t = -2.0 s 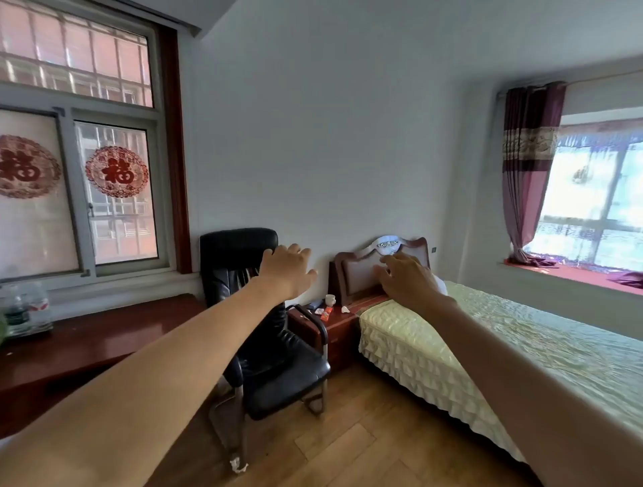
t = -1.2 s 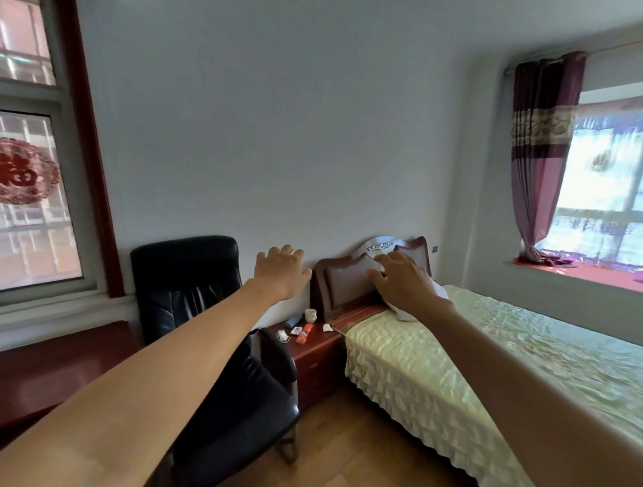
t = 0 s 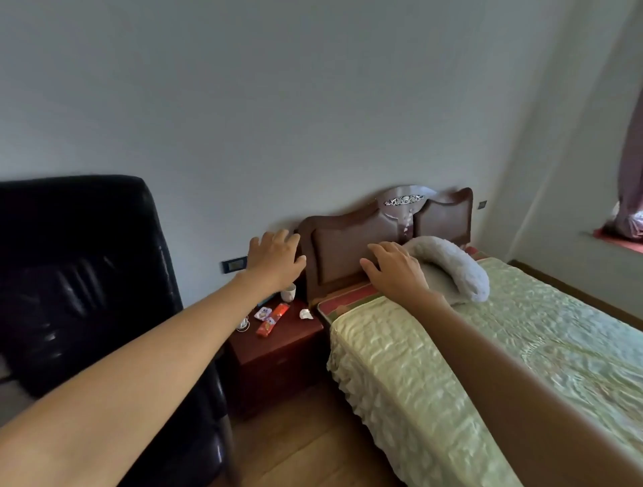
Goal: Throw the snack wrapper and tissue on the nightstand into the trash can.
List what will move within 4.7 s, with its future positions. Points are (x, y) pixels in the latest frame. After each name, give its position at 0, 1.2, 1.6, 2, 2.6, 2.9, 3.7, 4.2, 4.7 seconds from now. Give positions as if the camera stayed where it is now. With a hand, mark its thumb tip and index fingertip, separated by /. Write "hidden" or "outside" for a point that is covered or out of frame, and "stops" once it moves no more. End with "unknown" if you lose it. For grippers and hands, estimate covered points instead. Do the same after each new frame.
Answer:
red snack wrapper: (272, 319) (272, 319) (272, 319) (272, 319) (272, 319) (272, 319) (278, 316) (271, 297) (265, 339)
crumpled white tissue: (305, 314) (305, 314) (305, 314) (305, 314) (305, 314) (307, 312) (311, 298) (311, 272) (285, 288)
left hand: (302, 253)/(295, 234) (287, 250)/(280, 245) (285, 270)/(279, 269) (281, 300)/(274, 296) (284, 322)/(276, 312) (284, 319)/(276, 308) (286, 311)/(279, 302) (282, 289)/(269, 282) (274, 321)/(254, 322)
right hand: (363, 258)/(370, 244) (317, 243)/(317, 239) (312, 258)/(310, 254) (306, 292)/(305, 287) (304, 321)/(303, 314) (306, 314)/(305, 309) (310, 300)/(309, 294) (310, 274)/(308, 269) (287, 291)/(279, 286)

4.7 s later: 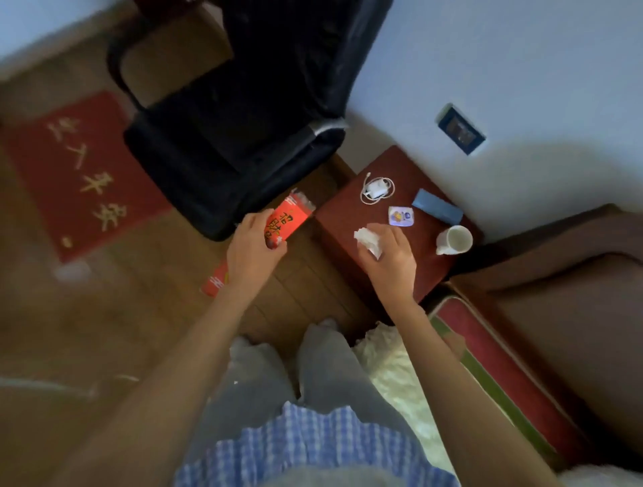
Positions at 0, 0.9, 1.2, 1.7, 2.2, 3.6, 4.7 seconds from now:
red snack wrapper: (266, 239) outside outside outside outside outside outside
crumpled white tissue: (368, 241) outside outside outside outside outside outside
left hand: (283, 243)/(271, 211) outside outside outside outside outside outside
right hand: (361, 246)/(368, 229) outside outside outside outside outside outside

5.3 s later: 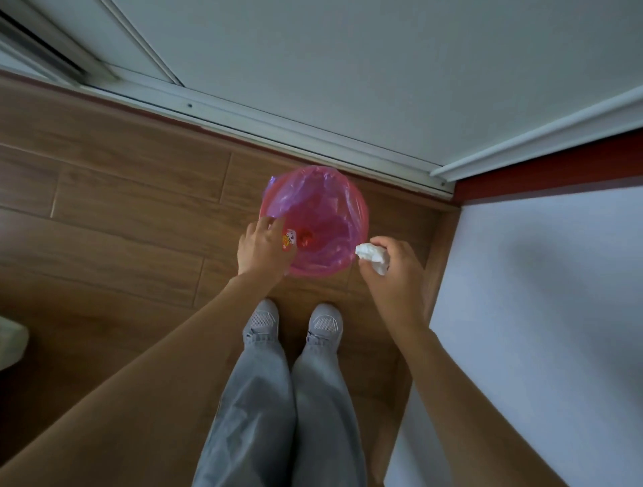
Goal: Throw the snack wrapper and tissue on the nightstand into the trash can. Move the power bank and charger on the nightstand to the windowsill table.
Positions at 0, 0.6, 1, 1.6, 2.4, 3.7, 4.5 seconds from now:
crumpled white tissue: (373, 256) (305, 223) (305, 227) (305, 227) (305, 227) hidden hidden
left hand: (291, 243)/(281, 223) (250, 230)/(247, 205) (178, 212)/(165, 159) unknown
right hand: (362, 258)/(370, 239) (308, 220)/(326, 197) (295, 193)/(316, 146) unknown

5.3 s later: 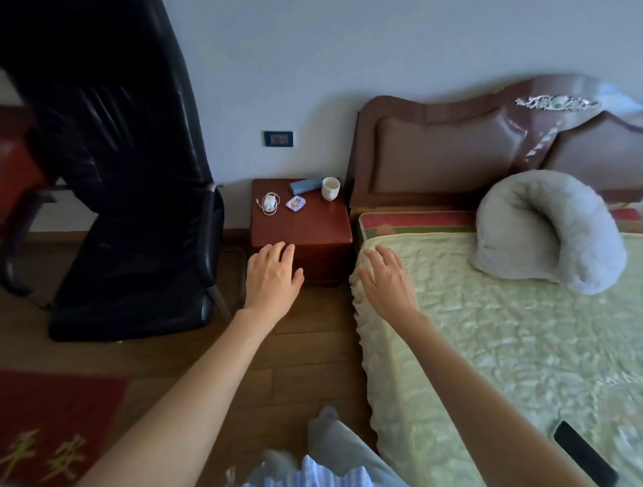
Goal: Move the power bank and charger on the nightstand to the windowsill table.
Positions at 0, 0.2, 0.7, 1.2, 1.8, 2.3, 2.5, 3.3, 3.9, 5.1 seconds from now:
blue power bank: (306, 185) (306, 185) (306, 185) (306, 185) (306, 185) (306, 185) (309, 184) (276, 178) (252, 179) (250, 170)
white charger with cable: (269, 203) (269, 203) (269, 203) (269, 203) (269, 203) (269, 203) (269, 203) (269, 203) (269, 203) (276, 177)
left hand: (298, 270)/(287, 247) (300, 241)/(289, 222) (273, 193)/(266, 180) (276, 168)/(272, 159) (286, 167)/(282, 160) (298, 187)/(296, 180) (304, 194)/(302, 183) (275, 189)/(268, 175) (253, 189)/(242, 178) (252, 181)/(241, 168)
right hand: (363, 264)/(368, 250) (358, 230)/(362, 219) (322, 189)/(327, 183) (324, 165)/(329, 162) (330, 161)/(334, 162) (326, 185)/(330, 184) (326, 188)/(331, 188) (295, 190)/(298, 188) (259, 212)/(264, 194) (268, 179)/(270, 171)

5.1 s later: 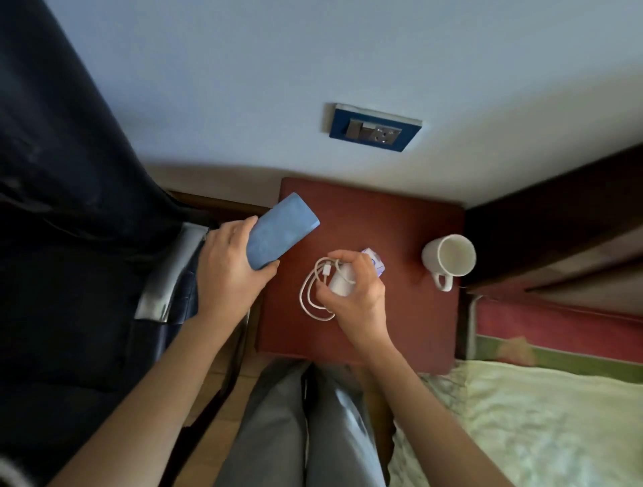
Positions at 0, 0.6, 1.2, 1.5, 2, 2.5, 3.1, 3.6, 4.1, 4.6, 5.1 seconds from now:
blue power bank: (276, 233) (214, 310) hidden hidden hidden hidden hidden hidden hidden hidden hidden
white charger with cable: (341, 280) outside hidden hidden hidden hidden hidden hidden hidden hidden hidden
left hand: (276, 265)/(254, 220) (236, 384)/(141, 272) unknown

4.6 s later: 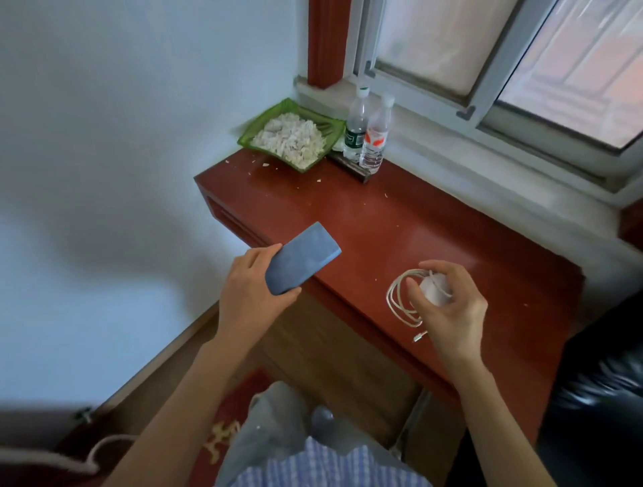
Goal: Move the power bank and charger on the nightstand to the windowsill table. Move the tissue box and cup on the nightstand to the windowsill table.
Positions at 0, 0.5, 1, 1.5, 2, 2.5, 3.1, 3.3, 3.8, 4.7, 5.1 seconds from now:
blue power bank: (300, 259) (302, 204) (330, 198) (334, 192) stops
white charger with cable: (433, 290) (387, 220) (383, 220) (394, 221) (394, 211) (366, 189) (363, 199) stops
left hand: (299, 288)/(278, 245) (295, 217)/(284, 186) (326, 206)/(316, 186) (336, 200)/(323, 183) (337, 197)/(331, 181) (321, 180)/(320, 172) (317, 178)/(319, 170) (326, 172)/(327, 165) (358, 161)/(361, 151) (340, 246)/(357, 237) (370, 386)/(397, 377)
right hand: (411, 283)/(419, 269) (368, 207)/(377, 200) (366, 208)/(376, 199) (380, 211)/(388, 200) (382, 200)/(388, 192) (355, 181)/(364, 177) (349, 190)/(366, 183) (361, 180)/(373, 176) (408, 165)/(420, 164) (370, 314)/(390, 319) outside

